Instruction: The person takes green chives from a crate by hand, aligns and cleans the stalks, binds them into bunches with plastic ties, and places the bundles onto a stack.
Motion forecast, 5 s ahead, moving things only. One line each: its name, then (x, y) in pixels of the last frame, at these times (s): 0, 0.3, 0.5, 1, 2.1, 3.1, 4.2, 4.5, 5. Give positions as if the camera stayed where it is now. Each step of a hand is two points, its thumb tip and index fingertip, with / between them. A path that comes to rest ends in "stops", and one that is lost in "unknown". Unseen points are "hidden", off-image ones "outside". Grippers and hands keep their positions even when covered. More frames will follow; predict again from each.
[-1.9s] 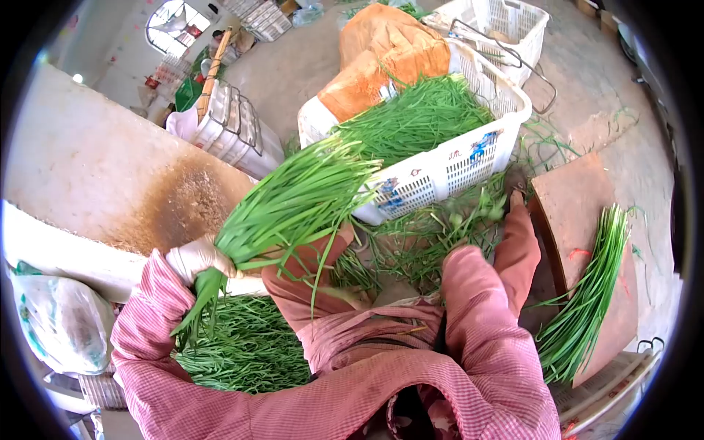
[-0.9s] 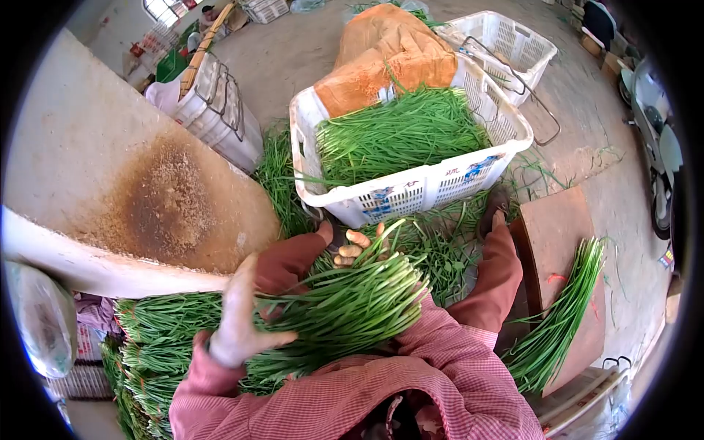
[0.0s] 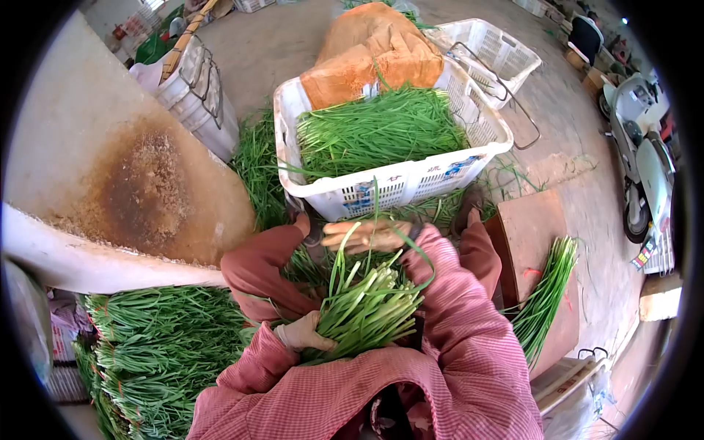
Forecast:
bunch of green chives: (357, 316) (347, 311) (345, 303) (339, 298) (340, 298) (322, 297) (347, 291) (334, 290) (329, 284)
left hand: (337, 347)/(350, 325) (326, 343)/(340, 315) (332, 336)/(338, 310) (335, 323)/(328, 300) (328, 324)/(330, 298) (300, 311)/(318, 296) (343, 327)/(345, 288) (321, 327)/(338, 290) (318, 315)/(338, 282)
right hand: (363, 232)/(336, 225) (431, 153)/(422, 160) (483, 151)/(478, 139) (383, 286)/(389, 271) (394, 241)/(387, 249) (377, 278)/(368, 269) (394, 202)/(400, 175) (399, 143)/(387, 155) (376, 234)/(343, 237)

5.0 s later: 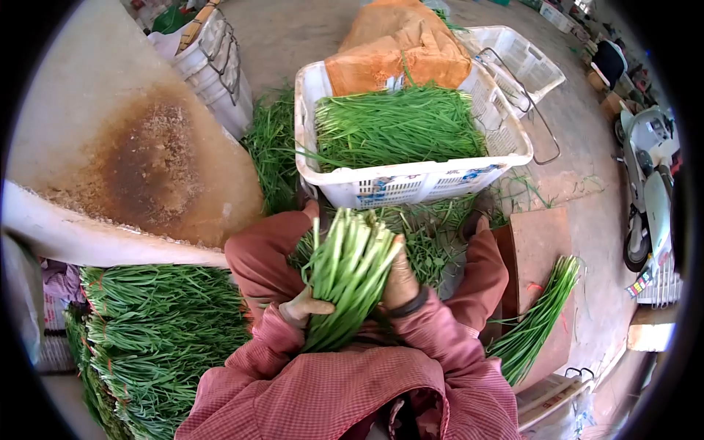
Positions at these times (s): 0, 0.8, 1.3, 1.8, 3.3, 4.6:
bunch of green chives: (345, 282) (351, 294) (358, 284) (354, 286) (396, 219) (218, 121)
left hand: (331, 312)/(352, 278) (356, 319)/(356, 284) (346, 329)/(357, 296) (352, 320)/(359, 293) (306, 285)/(318, 256) (112, 15)/outside
right hand: (401, 235)/(365, 234) (341, 266)/(353, 260) (439, 179)/(428, 192) (371, 246)/(378, 221) (479, 134)/(490, 109) (424, 264)/(430, 260)

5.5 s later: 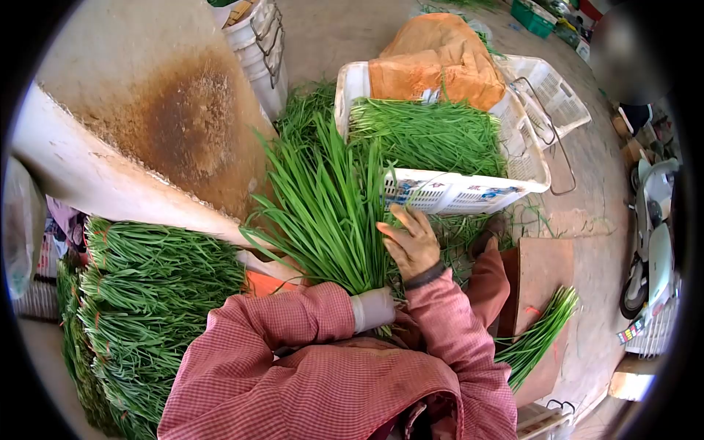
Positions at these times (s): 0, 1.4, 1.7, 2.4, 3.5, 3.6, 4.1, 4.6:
bunch of green chives: (336, 225) (334, 226) (331, 222) (364, 203) (230, 132) (254, 133) (305, 250) (333, 276)
left hand: (389, 316)/(390, 314) (393, 332)/(395, 324) (395, 325)/(400, 316) (332, 69)/(331, 25) (198, 159)/(225, 119) (252, 171)/(250, 118) (277, 314)/(314, 293) (308, 347)/(343, 314)
right hand: (388, 242)/(383, 227) (358, 206)/(349, 195) (392, 166)/(389, 163) (375, 232)/(404, 157) (235, 154)/(240, 100) (237, 141)/(253, 92) (392, 149)/(358, 149) (406, 255)/(400, 245)

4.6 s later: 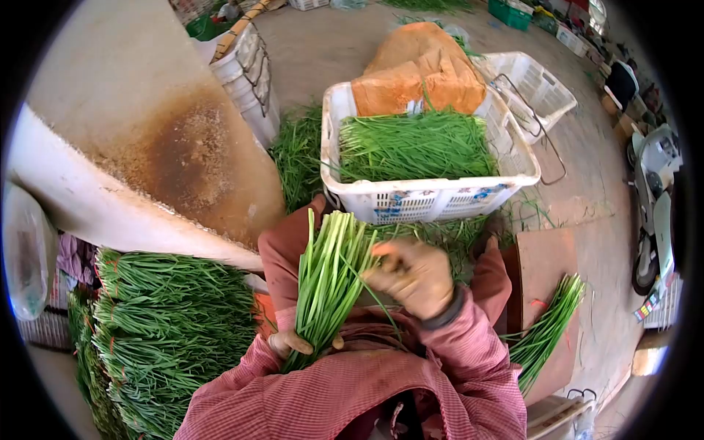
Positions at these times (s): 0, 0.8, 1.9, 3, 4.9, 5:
bunch of green chives: (328, 286) (340, 292) (340, 293) (339, 291) (348, 272) (358, 261)
left hand: (310, 353)/(341, 321) (333, 355)/(344, 323) (314, 354)/(337, 319) (311, 331)/(345, 307) (318, 315)/(353, 305) (333, 303)/(362, 293)
right hand: (385, 258)/(382, 250) (378, 269)/(370, 243) (421, 250)/(403, 238) (409, 251)/(414, 245) (438, 251)/(446, 237) (416, 267)/(429, 236)

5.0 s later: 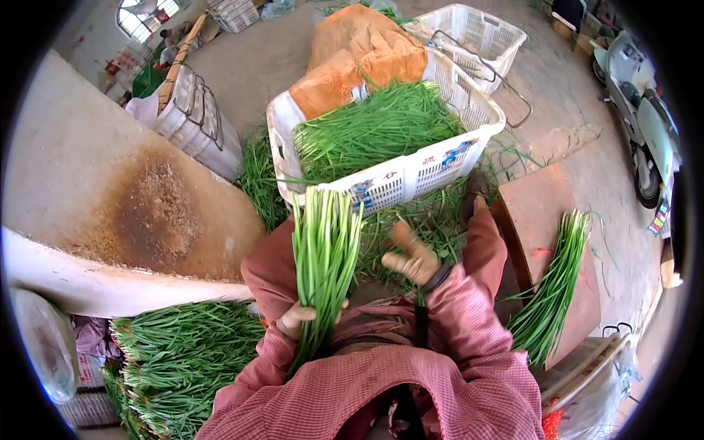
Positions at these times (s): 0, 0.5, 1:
bunch of green chives: (323, 269) (428, 228) (588, 302)
left hand: (309, 318)/(340, 299) (424, 284)/(414, 241) (488, 356)/(505, 315)
right hand: (385, 259)/(392, 222) (404, 243)/(417, 222) (612, 271)/(605, 263)

